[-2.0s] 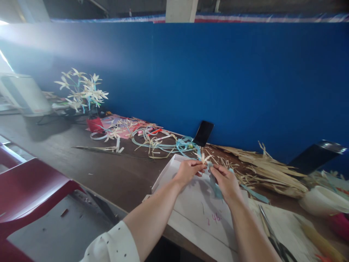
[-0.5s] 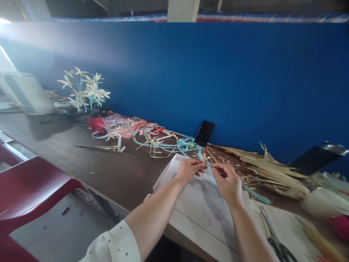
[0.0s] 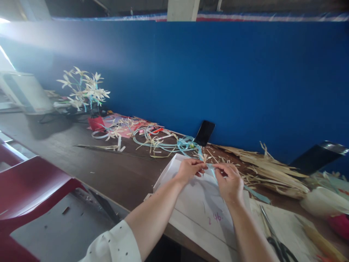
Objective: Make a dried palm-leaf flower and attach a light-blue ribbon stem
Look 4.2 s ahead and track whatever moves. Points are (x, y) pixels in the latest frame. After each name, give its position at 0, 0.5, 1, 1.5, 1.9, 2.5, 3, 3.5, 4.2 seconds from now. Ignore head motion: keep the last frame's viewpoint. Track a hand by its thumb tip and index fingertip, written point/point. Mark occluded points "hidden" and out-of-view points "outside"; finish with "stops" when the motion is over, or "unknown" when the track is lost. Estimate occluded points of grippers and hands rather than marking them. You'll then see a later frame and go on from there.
light-blue ribbon: (213, 171) (213, 170) (212, 171) (212, 171) (213, 171) (220, 188) (221, 189) (222, 188) (221, 182)
left hand: (207, 163)/(206, 166) (207, 164)/(206, 166) (209, 166)/(206, 164) (209, 167)/(207, 167) (208, 167)/(206, 167) (209, 170)/(208, 170) (209, 171)/(210, 171) (206, 168)/(206, 168) (207, 169)/(205, 170)
right hand: (218, 169)/(213, 166) (219, 169)/(215, 165) (218, 168)/(213, 165) (217, 168)/(212, 165) (217, 170)/(218, 157) (210, 167)/(209, 166) (210, 167)/(210, 166) (215, 166)/(214, 162) unknown

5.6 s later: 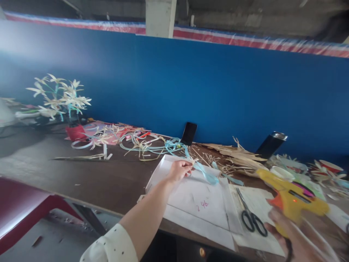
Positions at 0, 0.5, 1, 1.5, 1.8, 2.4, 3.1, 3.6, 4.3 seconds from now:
yellow hot glue gun: hidden (234, 189) (222, 183) (220, 182) (220, 182) (219, 181) stops

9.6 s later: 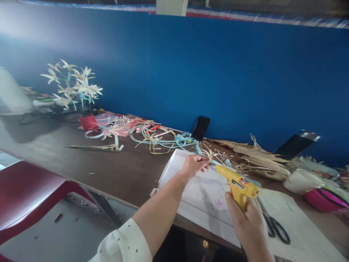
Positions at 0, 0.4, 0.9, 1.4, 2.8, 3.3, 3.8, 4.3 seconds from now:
right hand: (226, 194)/(228, 199) (228, 197)/(231, 202) (227, 189)/(229, 196) (226, 190)/(229, 198) (226, 189)/(228, 198) (227, 189)/(226, 191) (224, 188)/(225, 190) (224, 188)/(226, 194)

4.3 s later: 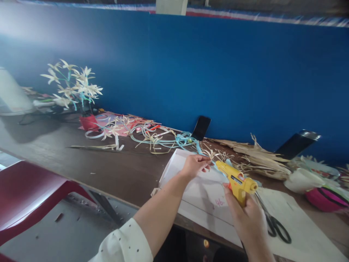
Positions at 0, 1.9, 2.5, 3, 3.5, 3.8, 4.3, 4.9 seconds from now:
dried palm-leaf flower: (213, 155) (211, 156) (220, 147) (217, 152) stops
light-blue ribbon: (217, 167) (224, 172) (229, 166) (225, 167) (227, 171) (225, 170) (222, 167) (220, 167)
yellow hot glue gun: (239, 181) (298, 208) stops
left hand: (212, 161)/(211, 161) (213, 162)/(212, 163) (218, 155)/(219, 154) (215, 157)/(216, 159) stops

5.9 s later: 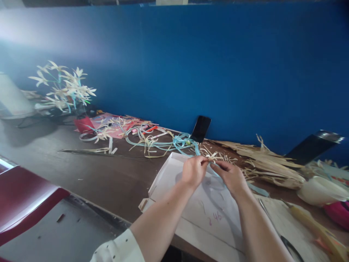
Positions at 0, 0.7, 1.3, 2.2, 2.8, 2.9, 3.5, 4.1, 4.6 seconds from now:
light-blue ribbon: (216, 172) (216, 174) (216, 174) (214, 166) (214, 164) (213, 164) (213, 164) (216, 172) (216, 174)
left hand: (207, 162)/(210, 161) (207, 163)/(208, 162) (207, 161)/(208, 161) (204, 161)/(207, 161) (205, 161)/(207, 162) (204, 161)/(206, 162) (204, 161)/(207, 162) (204, 162)/(206, 159) (206, 161)/(201, 151)

